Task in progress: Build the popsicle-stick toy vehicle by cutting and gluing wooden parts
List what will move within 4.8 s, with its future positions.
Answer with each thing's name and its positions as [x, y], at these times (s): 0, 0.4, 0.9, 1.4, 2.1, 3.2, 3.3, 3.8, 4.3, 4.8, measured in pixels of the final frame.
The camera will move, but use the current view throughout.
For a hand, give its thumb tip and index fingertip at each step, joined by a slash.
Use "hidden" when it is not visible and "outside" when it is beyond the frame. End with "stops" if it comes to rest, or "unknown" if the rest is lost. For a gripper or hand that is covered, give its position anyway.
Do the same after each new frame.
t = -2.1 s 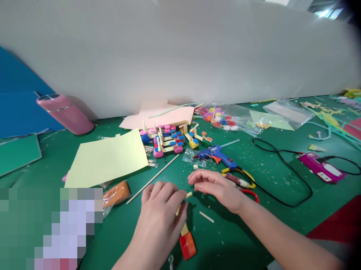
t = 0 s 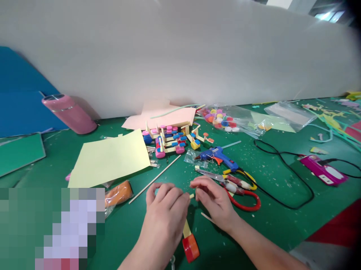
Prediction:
popsicle-stick toy vehicle with red and orange wheels: [186, 229] [186, 230] [186, 230] [186, 231] [185, 232] [181, 232] [181, 232] [177, 234] [183, 235] [187, 233]
left hand: [185, 200]/[193, 201] [184, 202]/[192, 203] [183, 203]/[190, 205] [182, 204]/[192, 203] [185, 204]/[192, 200] [176, 211]/[184, 193] [168, 216]/[173, 192] [164, 215]/[169, 206] [169, 216]/[174, 211] [186, 204]/[195, 201]
right hand: [197, 192]/[191, 190] [194, 200]/[186, 195] [195, 200]/[185, 195] [194, 201]/[184, 195] [194, 201]/[185, 195] [203, 196]/[194, 185] [201, 201]/[194, 187] [191, 205]/[185, 198] [198, 207]/[191, 191] [232, 169]/[233, 159]

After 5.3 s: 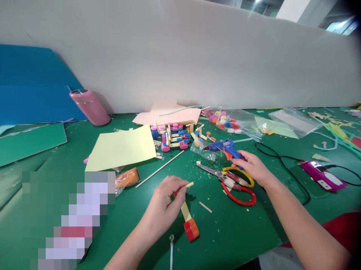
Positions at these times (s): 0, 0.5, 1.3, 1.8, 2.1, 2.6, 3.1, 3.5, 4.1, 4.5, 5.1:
blue hot glue gun: [227, 148] [225, 153] [260, 141] [241, 200] [240, 206] [235, 204] [234, 203] [234, 203] [235, 202] [235, 202] [237, 198]
small clear plastic bag: [202, 152] [202, 152] [199, 154] [196, 155] stops
left hand: [186, 187]/[194, 189] [182, 158]/[182, 162] [192, 153]/[189, 160] [183, 185]/[190, 184] [184, 188]/[191, 189] stops
right hand: [231, 160]/[230, 160] [232, 161]/[228, 162] [262, 156]/[256, 159] [247, 220]/[242, 227] [244, 231]/[245, 238] [240, 226]/[237, 225] [241, 226]/[237, 223] [240, 225]/[236, 220] [241, 228]/[235, 216] [240, 227]/[233, 215] [241, 223]/[237, 218]

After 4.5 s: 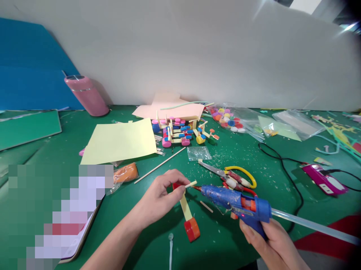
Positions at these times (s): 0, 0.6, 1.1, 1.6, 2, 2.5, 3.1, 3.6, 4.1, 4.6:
blue hot glue gun: [241, 204] [244, 200] [242, 150] [224, 151] stops
short wooden dowel: [206, 207] [206, 207] [206, 207] [206, 207] [204, 207] [202, 195] [193, 191] [193, 191] [197, 193] [198, 193]
right hand: [244, 230]/[236, 216] [245, 225]/[240, 220] [241, 165]/[239, 162] [229, 157]/[228, 152] [207, 207]/[207, 210] [204, 196]/[199, 200] [194, 193]/[189, 200] [193, 192]/[190, 199] [196, 189]/[192, 195] [197, 192]/[194, 199]

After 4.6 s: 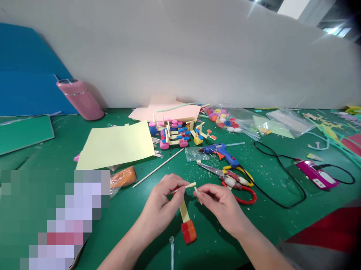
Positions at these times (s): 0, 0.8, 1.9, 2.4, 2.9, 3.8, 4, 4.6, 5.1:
short wooden dowel: [198, 194] [195, 190] [205, 187] stops
right hand: [197, 193]/[194, 200] [195, 190]/[192, 196] [208, 185]/[206, 178] [192, 191]/[190, 180] [191, 188]/[189, 186] [195, 175]/[191, 179] [201, 167]/[199, 176] [196, 176]/[202, 188] [192, 182]/[198, 191]

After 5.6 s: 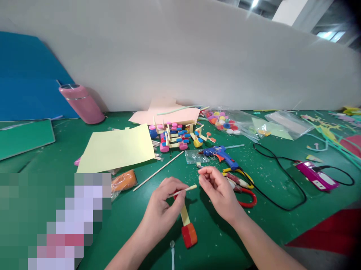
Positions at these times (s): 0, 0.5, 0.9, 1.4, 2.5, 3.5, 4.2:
scissors with red and yellow handles: [232, 181] [232, 181] [232, 181] [232, 181] [234, 180] [239, 192] [241, 195]
left hand: [185, 190]/[191, 193] [175, 183]/[183, 178] [140, 193]/[149, 189] [153, 213]/[156, 206] [155, 212]/[159, 215] [159, 212]/[160, 216] [159, 210]/[162, 216]
right hand: [200, 178]/[198, 177] [221, 167]/[219, 184] [239, 197]/[254, 219] [245, 217]/[249, 228] [232, 174]/[228, 170] [233, 179]/[231, 173] [226, 156]/[227, 151]

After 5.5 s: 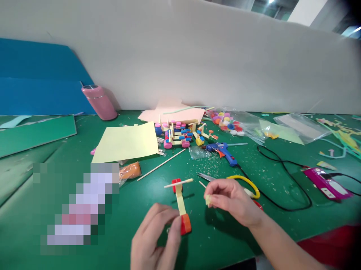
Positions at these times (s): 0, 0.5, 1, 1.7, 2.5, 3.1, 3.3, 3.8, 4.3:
small yellow paper piece: [208, 200] [198, 221] [190, 217] [187, 214] [185, 212] [181, 216] [176, 211] [164, 190] [165, 188]
left hand: [175, 219]/[180, 219] [193, 227]/[195, 243] [188, 219]/[188, 235] [186, 215]/[186, 229] [186, 216]/[185, 229] [182, 216]/[181, 223] [176, 211]/[175, 220] [162, 195]/[163, 190] [167, 187]/[168, 192]
right hand: [207, 197]/[206, 202] [200, 221]/[194, 220] [216, 199]/[213, 201] [210, 198]/[213, 226] [192, 216]/[190, 212] [185, 217]/[188, 229] [180, 206]/[180, 217] [168, 182]/[171, 190] [169, 181]/[171, 189]

